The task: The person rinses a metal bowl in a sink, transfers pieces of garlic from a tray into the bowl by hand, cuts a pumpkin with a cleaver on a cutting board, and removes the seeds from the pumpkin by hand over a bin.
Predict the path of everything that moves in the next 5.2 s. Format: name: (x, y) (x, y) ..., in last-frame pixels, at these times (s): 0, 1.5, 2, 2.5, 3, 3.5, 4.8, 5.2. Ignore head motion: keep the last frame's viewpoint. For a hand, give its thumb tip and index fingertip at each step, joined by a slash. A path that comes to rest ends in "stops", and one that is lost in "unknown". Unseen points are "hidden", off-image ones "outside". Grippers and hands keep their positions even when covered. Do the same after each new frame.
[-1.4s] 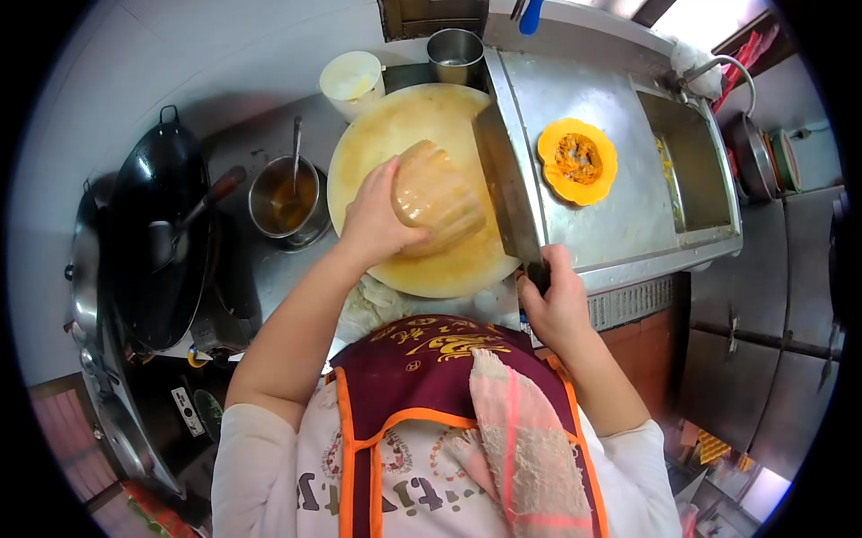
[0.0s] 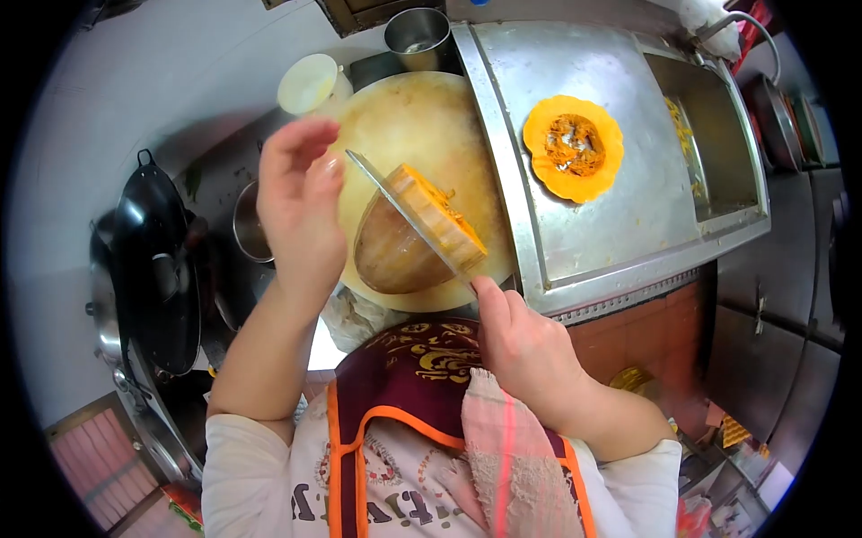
steel cleaver with black handle: (411, 218) (439, 233) (442, 236) (455, 231) (447, 256) (402, 214) (424, 248) (394, 224)
large pumpkin end piece: (415, 235) (415, 235) (415, 235) (415, 235) (415, 235) (402, 233) (390, 243) (364, 234)
left hand: (329, 160)/(328, 123) (381, 80)/(384, 99) (386, 79)/(388, 102) (388, 85)/(388, 104) (384, 142)/(371, 139) (421, 238)/(353, 168) (413, 215)/(378, 153) (377, 193)/(352, 142)
right hand: (494, 325)/(486, 287) (484, 323)/(489, 300) (483, 308)/(494, 288) (486, 303)/(498, 283) (480, 297)/(480, 283) (467, 270)/(467, 261) (455, 288)/(458, 280) (440, 277)/(444, 269)

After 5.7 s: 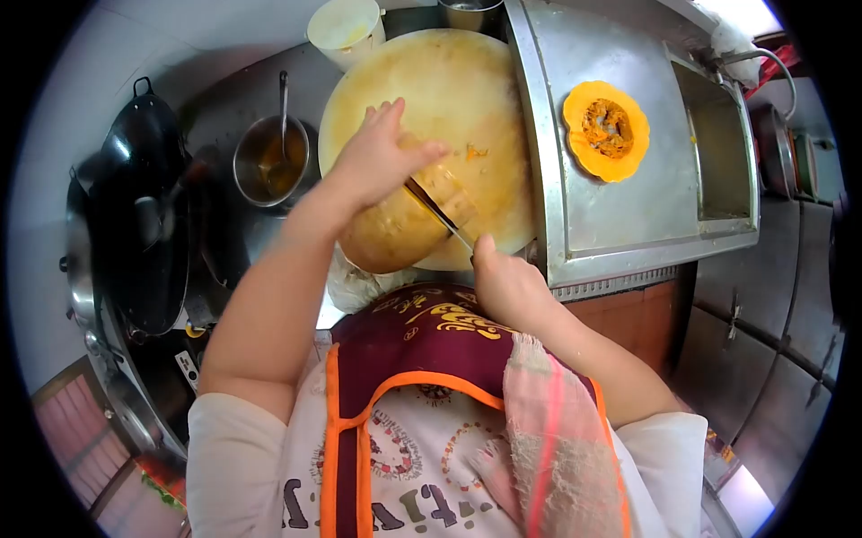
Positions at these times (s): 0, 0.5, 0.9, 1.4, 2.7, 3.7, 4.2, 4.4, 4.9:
steel cleaver with black handle: (439, 215) (418, 209) (485, 250) (476, 240) (497, 275) (497, 275) (457, 180) (467, 196) (508, 168)
large pumpkin end piece: (397, 226) (377, 230) (392, 254) (392, 254) (392, 254) (392, 234) (358, 204) (361, 164) (390, 132)
thick pumpkin ring slice: hidden (418, 180) (418, 178) (425, 173) (465, 166) (617, 132) stops
left hand: (436, 153)/(396, 103) (399, 134)/(386, 108) (388, 168)/(374, 125) (394, 175)/(374, 124) (397, 174)/(394, 140) (387, 249)/(335, 201) (314, 200)/(322, 182) (310, 161)/(327, 159) (342, 117)/(353, 118)
right hand: (482, 269)/(489, 260) (461, 242)/(462, 235) (520, 299)/(529, 284) (482, 271)/(497, 234) (464, 229)/(473, 198) (541, 216)/(551, 181) (480, 243)/(487, 211) (485, 263)/(502, 227) (526, 228)/(529, 198)

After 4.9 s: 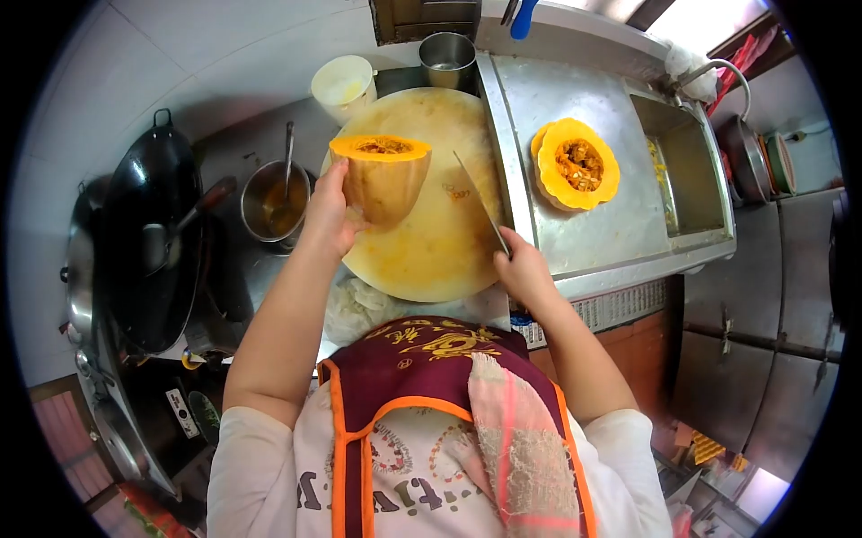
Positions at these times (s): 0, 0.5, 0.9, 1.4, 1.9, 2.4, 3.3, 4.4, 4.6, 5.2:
steel cleaver with black handle: (481, 204) (451, 243) (432, 248) (433, 256) (424, 261) (414, 263) (434, 255) (625, 365) (623, 363) (616, 359)
left hand: (343, 160)/(351, 164) (346, 189)/(339, 178) (355, 208)/(340, 189) (355, 224)/(343, 201) (356, 241)/(347, 212) (354, 234)/(345, 204) (424, 269)/(404, 233) (609, 364)/(625, 360) (601, 343)/(617, 340) (579, 353)/(612, 354)
right hand: (500, 255)/(502, 230) (496, 289)/(491, 260) (480, 299)/(472, 272) (487, 302)/(472, 270) (482, 294)/(463, 266) (467, 306)/(452, 279) (444, 297)/(443, 300) (612, 399)/(609, 395) (610, 395)/(607, 390) (602, 393)/(599, 388)

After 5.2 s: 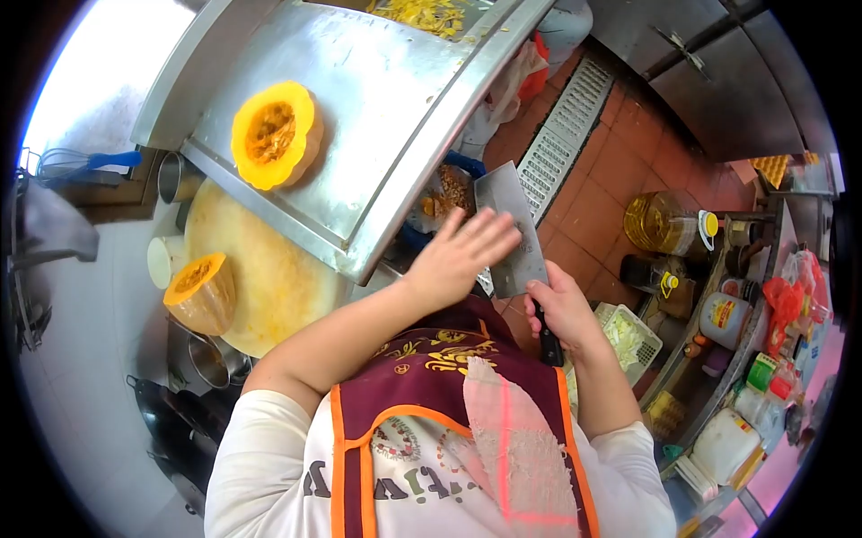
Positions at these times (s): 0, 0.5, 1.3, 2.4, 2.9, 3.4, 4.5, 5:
steel cleaver with black handle: (512, 229) (560, 195) (245, 264) (198, 339) (201, 337) (201, 324) (224, 309) (268, 282)
large pumpkin end piece: (202, 293) (202, 293) (198, 298) (218, 304) (213, 311) (208, 335) stops
left hand: (469, 260)/(505, 226) (415, 282)/(423, 254) (183, 310)/(163, 292) (245, 324)/(209, 306) (249, 323)/(208, 306) (156, 355)/(148, 345) (126, 309)/(152, 312) (167, 278)/(189, 288)
right hand: (529, 282)/(523, 278) (565, 256)/(560, 250) (303, 316)/(294, 305) (248, 348)/(220, 335) (245, 342)/(221, 328) (237, 338)/(238, 326) (244, 335)/(237, 324) (292, 294)/(291, 283)

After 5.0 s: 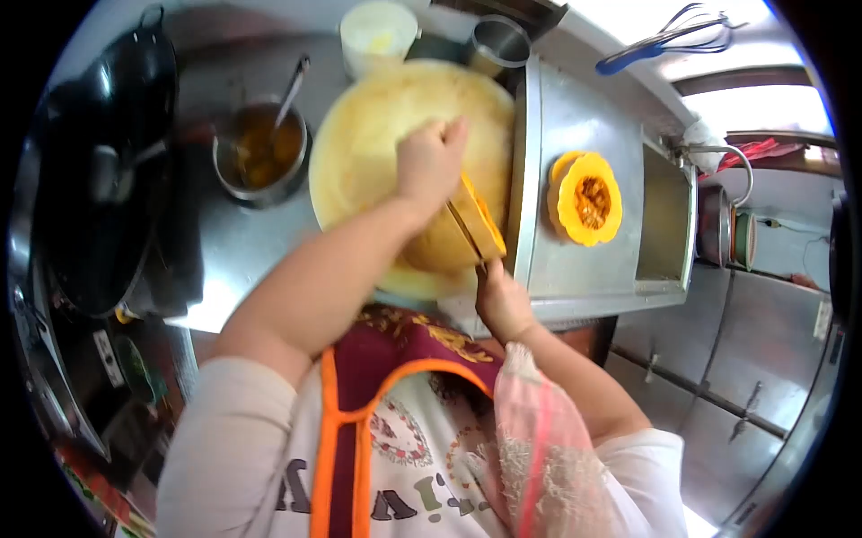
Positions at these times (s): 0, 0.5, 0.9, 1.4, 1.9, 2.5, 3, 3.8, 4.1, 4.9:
steel cleaver with black handle: (466, 235) (454, 282) (468, 273) (445, 236) (450, 260) (462, 292) (440, 237) (439, 225) (424, 212) (419, 240)
large pumpkin end piece: (448, 235) (448, 235) (414, 258) (402, 219) (397, 254) (407, 278) (403, 240) (392, 225) (402, 285) (402, 285)
thick pumpkin ring slice: hidden hidden hidden hidden hidden hidden hidden (437, 200) (426, 187) (455, 202)
left hand: (475, 117)/(454, 148) (469, 204)/(443, 200) (473, 233)/(442, 223) (474, 189)/(441, 182) (458, 205)/(421, 206) (460, 216)/(426, 217) (453, 174)/(424, 179) (436, 186)/(416, 176) (423, 163)/(403, 161) (455, 159)/(458, 171)
right hand: (482, 278)/(490, 271) (453, 300)/(467, 294) (470, 302)/(480, 293) (447, 263)/(447, 268) (458, 305)/(461, 311) (472, 314)/(475, 306) (462, 285)/(460, 287) (461, 264)/(461, 268) (455, 261)/(455, 265) (439, 273)/(442, 265)

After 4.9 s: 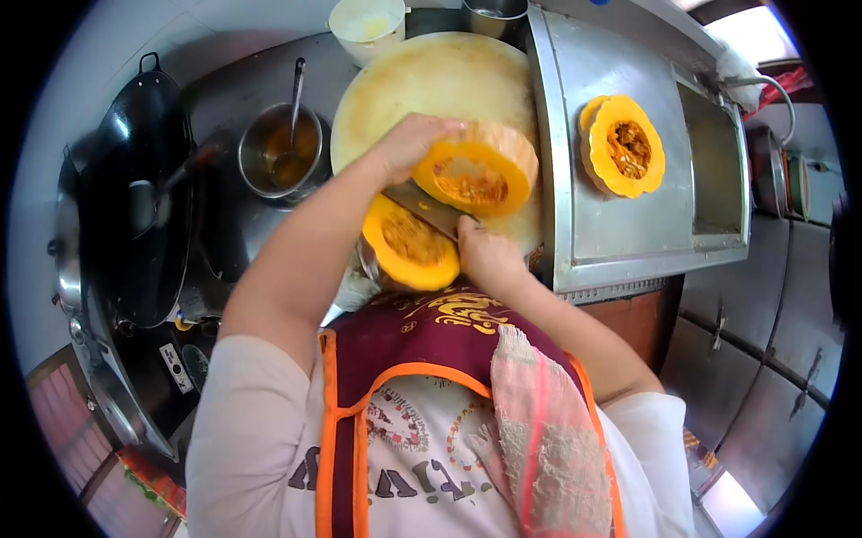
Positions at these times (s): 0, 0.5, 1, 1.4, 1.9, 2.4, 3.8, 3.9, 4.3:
steel cleaver with black handle: (428, 210) (477, 200) (462, 155) (462, 155) (462, 155) (462, 155) (512, 194) (517, 189) (507, 186)
large pumpkin end piece: (408, 245) (408, 245) (408, 245) (408, 245) (408, 245) (408, 245) (439, 199) (433, 203) (419, 198)
thick pumpkin ring slice: (475, 168) (503, 152) (517, 177) (538, 204) (646, 149) (635, 147) (644, 153) stops
left hand: (463, 124)/(471, 136) (483, 132)/(480, 142) (523, 225)/(511, 205) (535, 259)/(530, 236) (389, 119)/(387, 103) (382, 198)/(363, 171) (442, 239)/(418, 187) (437, 235)/(403, 192) (419, 208)/(383, 184)
right hand: (474, 243)/(477, 236) (506, 247)/(512, 228) (523, 222)/(519, 205) (580, 226)/(567, 206) (681, 174)/(678, 161) (658, 183)/(692, 185) (508, 245)/(500, 251) (509, 244)/(501, 249) (502, 241)/(499, 249)

